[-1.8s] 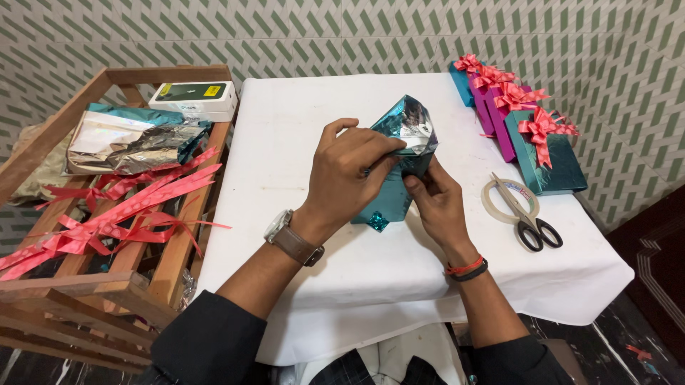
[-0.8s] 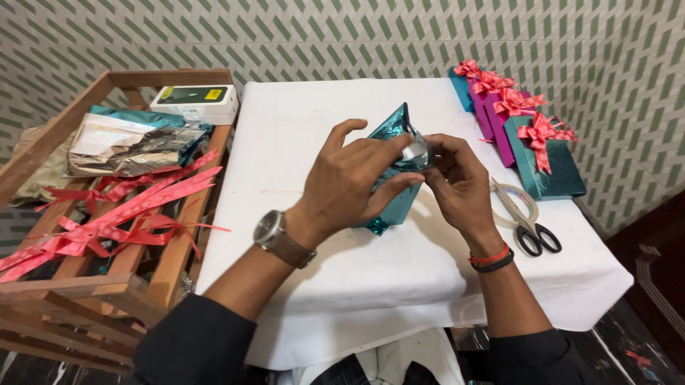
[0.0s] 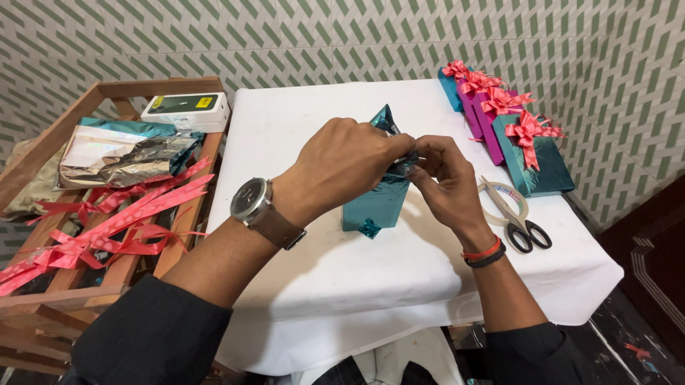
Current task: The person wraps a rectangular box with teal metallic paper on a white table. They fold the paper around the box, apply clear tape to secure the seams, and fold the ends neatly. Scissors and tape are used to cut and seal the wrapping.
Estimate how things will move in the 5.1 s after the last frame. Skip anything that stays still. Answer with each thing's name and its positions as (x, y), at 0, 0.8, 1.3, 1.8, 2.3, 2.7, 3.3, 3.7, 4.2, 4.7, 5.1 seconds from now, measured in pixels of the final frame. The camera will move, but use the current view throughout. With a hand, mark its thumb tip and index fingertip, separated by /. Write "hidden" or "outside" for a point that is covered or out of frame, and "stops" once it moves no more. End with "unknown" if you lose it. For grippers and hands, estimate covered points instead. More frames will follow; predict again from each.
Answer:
left hand: (393, 159)/(397, 150) (394, 162)/(411, 136) (405, 165)/(408, 152) (375, 183)/(353, 138) (366, 179)/(353, 148) (364, 186)/(342, 147) (360, 189)/(336, 159) (387, 190)/(365, 136) (394, 176)/(354, 170) (379, 133)/(363, 145) (394, 158)/(364, 165)
right hand: (408, 171)/(414, 147) (413, 169)/(406, 150) (411, 170)/(405, 153) (410, 168)/(404, 151) (414, 169)/(428, 137) (407, 175)/(414, 150) (396, 183)/(404, 150) (399, 183)/(410, 152) (394, 184)/(407, 153) (397, 185)/(415, 156) (401, 184)/(415, 156)

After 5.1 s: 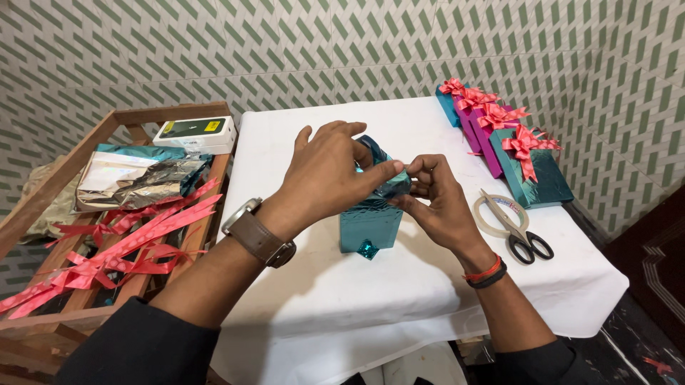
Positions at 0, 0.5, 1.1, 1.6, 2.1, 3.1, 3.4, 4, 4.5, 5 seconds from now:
left hand: (389, 173)/(361, 181) (403, 127)/(384, 147) (407, 125)/(398, 156) (345, 203)/(336, 178) (362, 198)/(364, 182) (382, 196)/(386, 184) (385, 199)/(387, 190) (401, 217)/(384, 168) (377, 200)/(379, 189) (386, 203)/(392, 186)
right hand: (399, 198)/(411, 171) (392, 197)/(410, 170) (391, 197)/(411, 172) (396, 196)/(414, 172) (402, 194)/(414, 172) (393, 202)/(405, 172) (392, 205)/(404, 173) (399, 200)/(397, 176) (393, 201)/(396, 176) (393, 200)/(401, 172)

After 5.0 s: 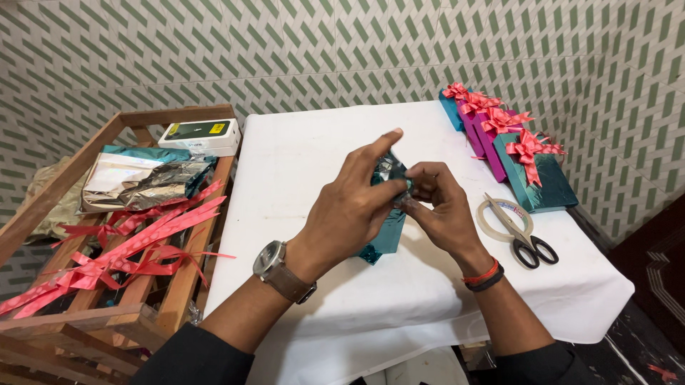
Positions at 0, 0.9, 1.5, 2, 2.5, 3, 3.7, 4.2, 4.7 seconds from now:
left hand: (393, 203)/(399, 187) (366, 210)/(345, 176) (375, 193)/(371, 168) (374, 194)/(397, 179) (370, 196)/(389, 182) (383, 219)/(383, 164) (382, 193)/(377, 185) (393, 184)/(387, 166) (388, 180)/(430, 132)

